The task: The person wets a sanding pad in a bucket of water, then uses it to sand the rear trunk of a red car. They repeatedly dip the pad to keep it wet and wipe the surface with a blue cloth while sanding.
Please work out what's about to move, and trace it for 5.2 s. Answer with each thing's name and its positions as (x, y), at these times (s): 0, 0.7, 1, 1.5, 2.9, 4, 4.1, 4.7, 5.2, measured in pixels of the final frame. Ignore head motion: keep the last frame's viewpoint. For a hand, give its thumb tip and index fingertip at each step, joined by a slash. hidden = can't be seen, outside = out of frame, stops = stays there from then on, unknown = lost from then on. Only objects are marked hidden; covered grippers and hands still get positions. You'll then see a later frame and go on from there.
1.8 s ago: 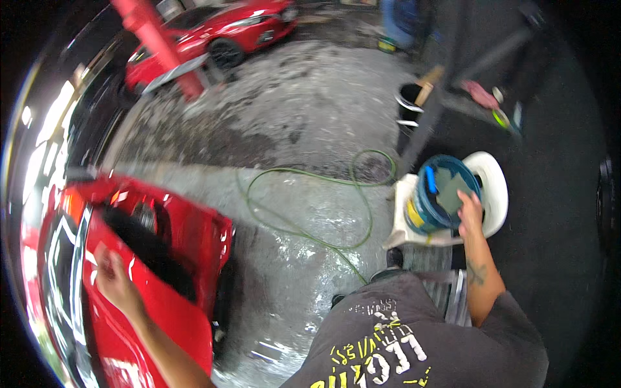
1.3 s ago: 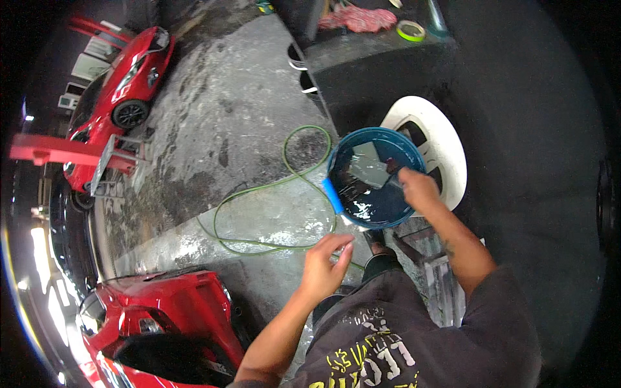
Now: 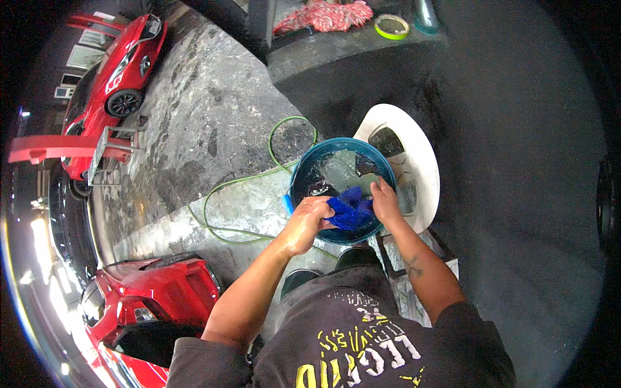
gray-green sanding pad: (365, 183) (375, 163) (379, 154) (386, 139) (199, 326) (144, 364) (142, 360) (131, 332) (133, 345)
blue microfiber cloth: (349, 209) (366, 186) (333, 191) (244, 238) (134, 370) (135, 383) stops
left hand: (332, 209)/(341, 211) (353, 175)/(348, 172) (311, 169)/(343, 165) (218, 241)/(235, 220) (142, 367)/(132, 366) (142, 383)/(130, 381) stops
right hand: (370, 186)/(369, 177) (381, 165)/(366, 164) (342, 178)/(338, 169) (385, 134)/(386, 129) (193, 324)/(190, 317) (152, 369)/(140, 362) (137, 363)/(127, 354) (127, 333)/(124, 327) (132, 346)/(127, 341)

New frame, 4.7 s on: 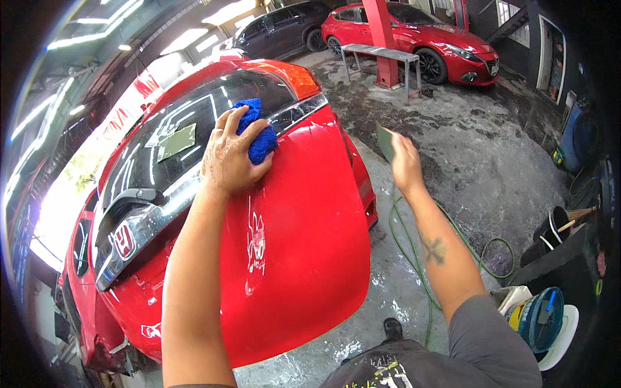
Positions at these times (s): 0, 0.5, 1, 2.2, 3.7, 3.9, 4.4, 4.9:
gray-green sanding pad: (386, 144) (378, 147) (319, 140) (287, 173) (332, 128) (315, 144) (316, 139) (304, 147)
right hand: (393, 136)/(385, 129) (377, 144)/(382, 135) (325, 152)/(318, 120) (309, 166)/(300, 138) (347, 144)/(332, 114) (328, 152)/(317, 123) (330, 143)/(324, 116) (318, 156)/(311, 126)

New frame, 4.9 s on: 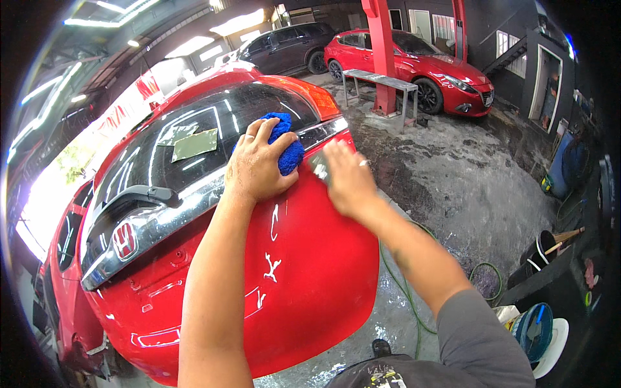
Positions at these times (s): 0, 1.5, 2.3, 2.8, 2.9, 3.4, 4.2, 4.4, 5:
gray-green sanding pad: (321, 167) (298, 200) (347, 156) (318, 250) (310, 195) (303, 199) (295, 250) (299, 199) (294, 249)
blue microfiber cloth: (282, 143) (275, 140) (288, 134) (279, 139) (278, 136) (278, 131) (272, 137) (275, 135) (267, 136)
left hand: (289, 169)/(293, 137) (283, 157)/(286, 130) (286, 155)/(291, 127) (283, 156)/(290, 129) (282, 153)/(289, 125) (282, 148)/(287, 122) (283, 152)/(287, 125) (283, 149)/(289, 122) (275, 147)/(277, 120)
right hand: (334, 176)/(329, 147) (318, 196)/(309, 165) (338, 158)/(340, 137) (327, 249)/(315, 213) (320, 212)/(310, 175) (311, 224)/(300, 187) (305, 254)/(296, 219) (310, 210)/(304, 176) (308, 248)/(295, 215)

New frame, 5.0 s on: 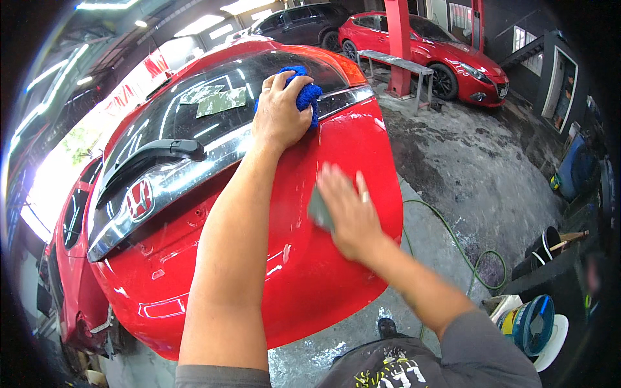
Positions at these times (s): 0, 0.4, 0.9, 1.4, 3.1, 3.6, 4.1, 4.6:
gray-green sanding pad: (321, 208) (322, 193) (343, 129) (321, 157) (373, 170) (379, 147) (396, 226) (389, 178)
right hand: (335, 208)/(324, 173) (334, 198)/(326, 161) (340, 146)/(346, 114) (329, 164)/(329, 126) (375, 179)/(373, 148) (379, 153)/(377, 125) (403, 234)/(393, 197) (398, 200)/(391, 164)

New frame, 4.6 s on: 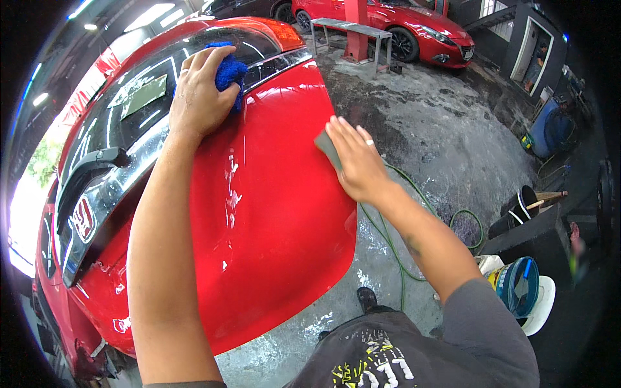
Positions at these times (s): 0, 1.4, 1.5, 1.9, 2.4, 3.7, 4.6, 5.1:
gray-green sanding pad: (329, 149) (409, 213) (402, 202) (287, 222) (287, 231) (294, 194) (269, 244) (271, 164)
blue microfiber cloth: (224, 72) (291, 209) (265, 210) (182, 113) (185, 113) (189, 110) (190, 106) (195, 104)
left hand: (225, 85)/(228, 47) (305, 237)/(315, 222) (282, 228)/(289, 214) (200, 124)/(192, 103) (199, 127)/(192, 105) (206, 124)/(199, 98) (205, 124)/(198, 95) (207, 121)/(202, 93)
right hand: (343, 173)/(329, 134) (405, 212)/(408, 205) (396, 207)/(401, 191) (271, 249)/(283, 218) (272, 246)/(286, 212) (275, 224)/(278, 187) (256, 272)/(258, 238) (254, 200)/(261, 164)

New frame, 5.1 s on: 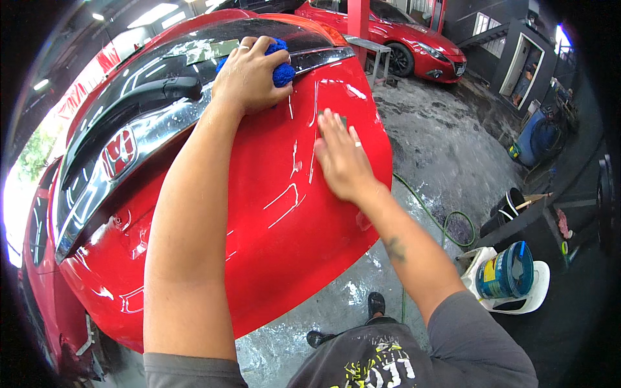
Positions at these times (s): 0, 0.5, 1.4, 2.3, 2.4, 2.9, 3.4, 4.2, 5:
gray-green sanding pad: (334, 125) (339, 108) (335, 115) (343, 125) (349, 81) (339, 87) (336, 103) hidden hidden
left hand: (283, 82)/(281, 59) (276, 84)/(276, 62) (274, 89)/(275, 65) (269, 90)/(274, 64) (278, 86)/(282, 61) (279, 87)/(282, 62) (278, 89)/(280, 63) (283, 91)/(285, 62) (287, 90)/(285, 62)
right hand: (315, 154)/(322, 126) (323, 136)/(324, 109) (320, 145)/(324, 116) (334, 154)/(336, 125) (330, 109)/(334, 86) (324, 113)/(327, 90) (321, 135)/(324, 108) (334, 102)/(334, 82) (372, 166)/(366, 140)

